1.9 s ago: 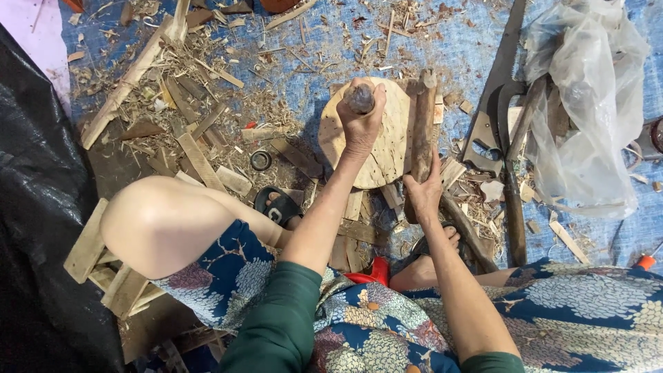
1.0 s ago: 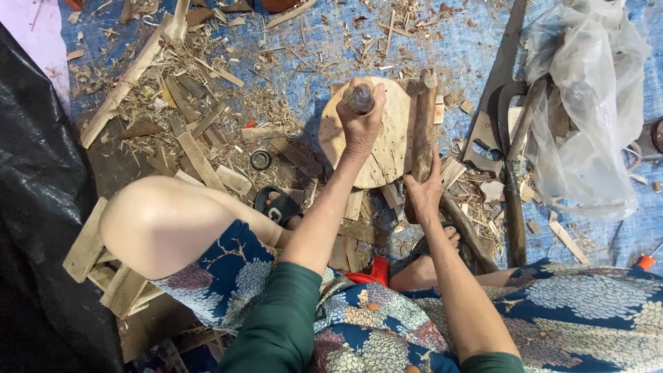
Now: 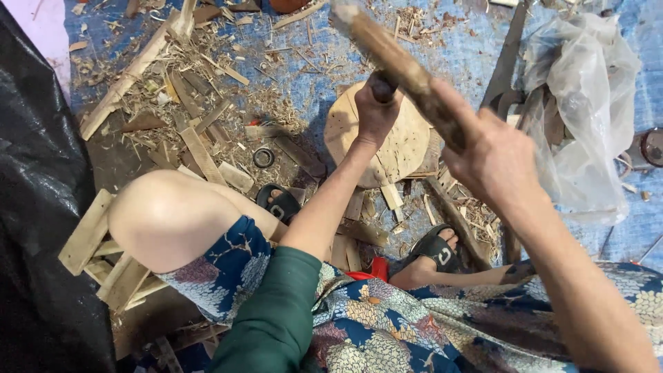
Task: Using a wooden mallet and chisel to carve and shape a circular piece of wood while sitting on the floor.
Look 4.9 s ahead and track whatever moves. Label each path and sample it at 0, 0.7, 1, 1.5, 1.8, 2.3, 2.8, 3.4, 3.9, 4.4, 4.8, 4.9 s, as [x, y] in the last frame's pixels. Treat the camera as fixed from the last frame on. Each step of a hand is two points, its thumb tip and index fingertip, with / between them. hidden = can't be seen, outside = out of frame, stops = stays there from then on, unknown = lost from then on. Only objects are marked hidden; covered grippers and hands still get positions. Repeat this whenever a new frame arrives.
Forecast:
wooden-handled chisel: [382, 91] [388, 85] [389, 87] [392, 86] [392, 86] [398, 89] [399, 69] [408, 48] [412, 46] [413, 44] [419, 51] [424, 50]
wooden stick mallet: [408, 77] [404, 63] [405, 53] [498, 64] [458, 61] [413, 61] [432, 129] [477, 75] [498, 39] [531, 37] [536, 69] [516, 38]
left hand: [400, 87]/[394, 76] [405, 89]/[400, 81] [404, 88]/[399, 79] [409, 91]/[402, 74] [409, 91]/[397, 96] [412, 87]/[410, 80] [413, 74]/[410, 64] [418, 53]/[414, 34] [422, 51]/[417, 37] [419, 54]/[411, 32] [426, 58]/[418, 33] [428, 57]/[420, 35]
right hand: [463, 136]/[458, 78] [456, 139]/[443, 67] [458, 131]/[445, 59] [470, 122]/[498, 54] [459, 130]/[485, 57] [454, 142]/[455, 87] [417, 174]/[445, 135] [464, 134]/[497, 75] [508, 86]/[509, 13] [517, 65]/[536, 4] [540, 35]/[541, 26] [533, 53]/[530, 18]

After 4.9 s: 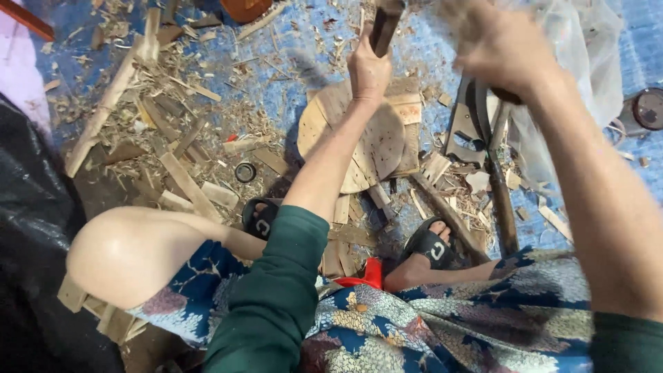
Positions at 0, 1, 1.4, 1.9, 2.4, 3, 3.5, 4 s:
wooden-handled chisel: [380, 41] [318, 58] [316, 100] [303, 93] [304, 89] [294, 101] [294, 106] [298, 108]
wooden stick mallet: [461, 21] [401, 129] stops
left hand: [386, 48]/[374, 27] [332, 41]/[317, 37] [343, 85]/[340, 90] [321, 78]/[322, 80] [319, 73]/[318, 76] [302, 75]/[298, 79] [296, 82]/[290, 83] [308, 82]/[305, 86]
right hand: [480, 33]/outside [389, 172]/[414, 130] [389, 169]/[413, 131] [389, 176]/[411, 132] stops

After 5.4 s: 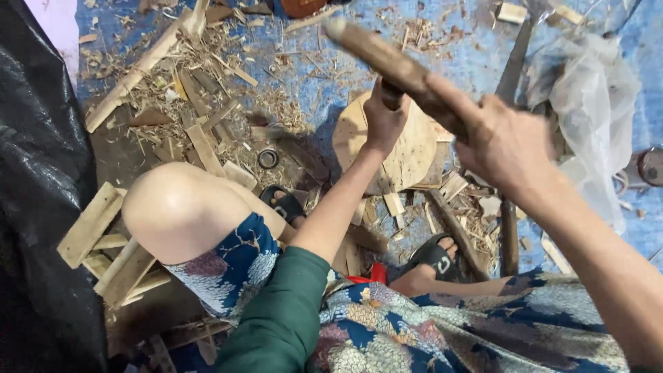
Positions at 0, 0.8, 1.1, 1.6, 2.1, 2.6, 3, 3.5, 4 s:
wooden-handled chisel: [392, 95] [357, 97] [350, 100] [347, 103] [349, 100] [352, 99] stops
wooden stick mallet: [402, 73] [445, 144] [435, 151] [437, 125] [362, 66] [336, 32] [377, 34] [373, 44] [467, 116]
left hand: [406, 92]/[398, 79] [375, 84]/[374, 93] [359, 83]/[359, 92] [354, 86]/[356, 97] [360, 89]/[354, 92] [363, 87]/[359, 90] [370, 89]/[358, 85] [372, 87]/[365, 89] [371, 84]/[369, 95]
right hand: [470, 104]/[446, 59] [430, 183]/[458, 148] [421, 188]/[448, 153] [442, 173]/[449, 125] [400, 78]/[356, 45] [397, 70]/[359, 18] [434, 70]/[398, 19] [403, 72]/[371, 8] [439, 167]/[475, 131]

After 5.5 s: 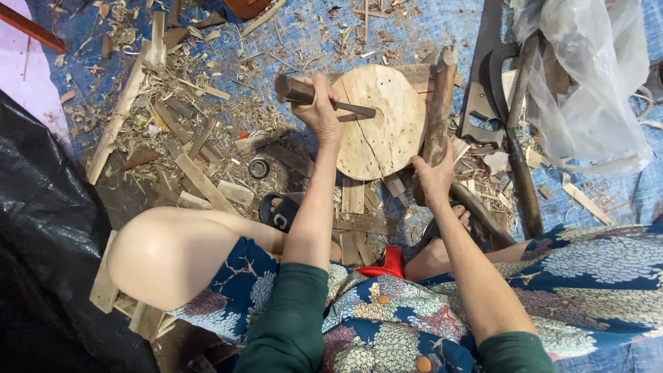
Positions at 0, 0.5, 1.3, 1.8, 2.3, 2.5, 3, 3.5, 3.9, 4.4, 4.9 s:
wooden-handled chisel: [316, 97] [324, 92] [333, 89] [341, 86] [321, 91] [311, 93] [315, 103] [320, 95] [318, 99] [418, 144] [416, 138]
wooden stick mallet: [437, 122] [436, 124] [334, 26] [323, 54] [437, 93] [446, 138] [442, 136] [442, 141] [427, 115] [423, 103] [425, 102]
left hand: [318, 74]/[315, 83] [337, 73]/[335, 87] [347, 82]/[345, 86] [352, 77]/[350, 78] [338, 75]/[337, 86] [319, 73]/[314, 79] [294, 74]/[294, 84] [336, 67]/[335, 73] [335, 72]/[335, 82] [451, 138]/[446, 141] [454, 143]/[448, 142]
right hand: [419, 157]/[447, 134] [419, 162]/[449, 130] [381, 54]/[325, 0] [388, 82]/[343, 27] [420, 152]/[453, 99] [421, 173]/[460, 143] [418, 169]/[456, 145] [415, 163]/[457, 148] [403, 151]/[442, 120] [399, 143]/[435, 112] [403, 144]/[431, 127]

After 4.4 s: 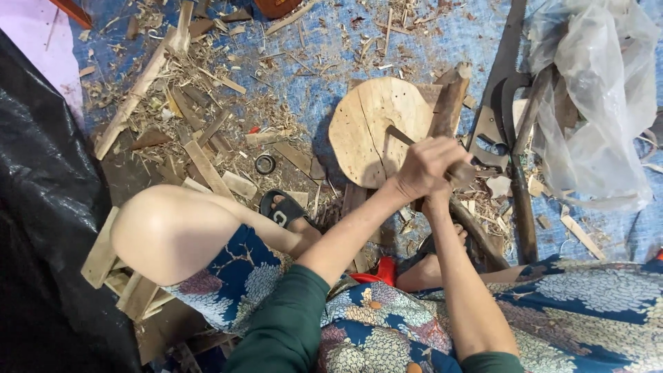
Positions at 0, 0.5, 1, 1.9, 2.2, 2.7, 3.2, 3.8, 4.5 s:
wooden-handled chisel: [435, 159] [434, 153] [439, 152] [436, 137] [433, 140] [432, 141] [432, 147] [437, 148] [439, 140]
wooden stick mallet: [444, 119] [446, 118] [457, 122] [482, 166] [479, 168] [559, 224] [533, 187] [515, 186] [504, 176]
left hand: [469, 157]/[463, 159] [473, 162]/[466, 160] [457, 143]/[446, 148] [451, 128]/[446, 134] [451, 139]/[440, 139] [459, 148]/[439, 142] [458, 154]/[440, 140] [463, 155]/[449, 139] [448, 143]/[452, 129]
right hand: [416, 156]/[454, 129] [419, 158]/[448, 144] [418, 160]/[440, 155] [436, 220]/[492, 199] [442, 227]/[498, 203] [462, 238]/[535, 234] [454, 241]/[512, 226] [456, 238]/[499, 219] [440, 228]/[478, 213]

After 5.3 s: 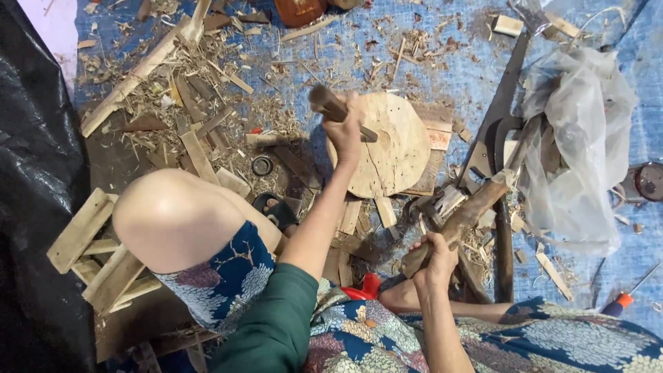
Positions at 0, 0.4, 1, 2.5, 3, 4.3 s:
wooden-handled chisel: [338, 112] [386, 118] [423, 180] [426, 175] [425, 175] [425, 139]
wooden stick mallet: [461, 220] [454, 213] [449, 214] [436, 216] [438, 215] [513, 198]
left hand: [358, 93]/[356, 105] [404, 117]/[397, 129] [455, 202]/[445, 190] [454, 186]/[444, 177] [453, 175]/[439, 178] [430, 138]/[427, 138]
right hand: [430, 234]/[441, 233] [423, 230]/[431, 230] [417, 231]/[427, 229] [412, 227]/[418, 229] [411, 228]/[418, 226] [438, 236]/[480, 223]

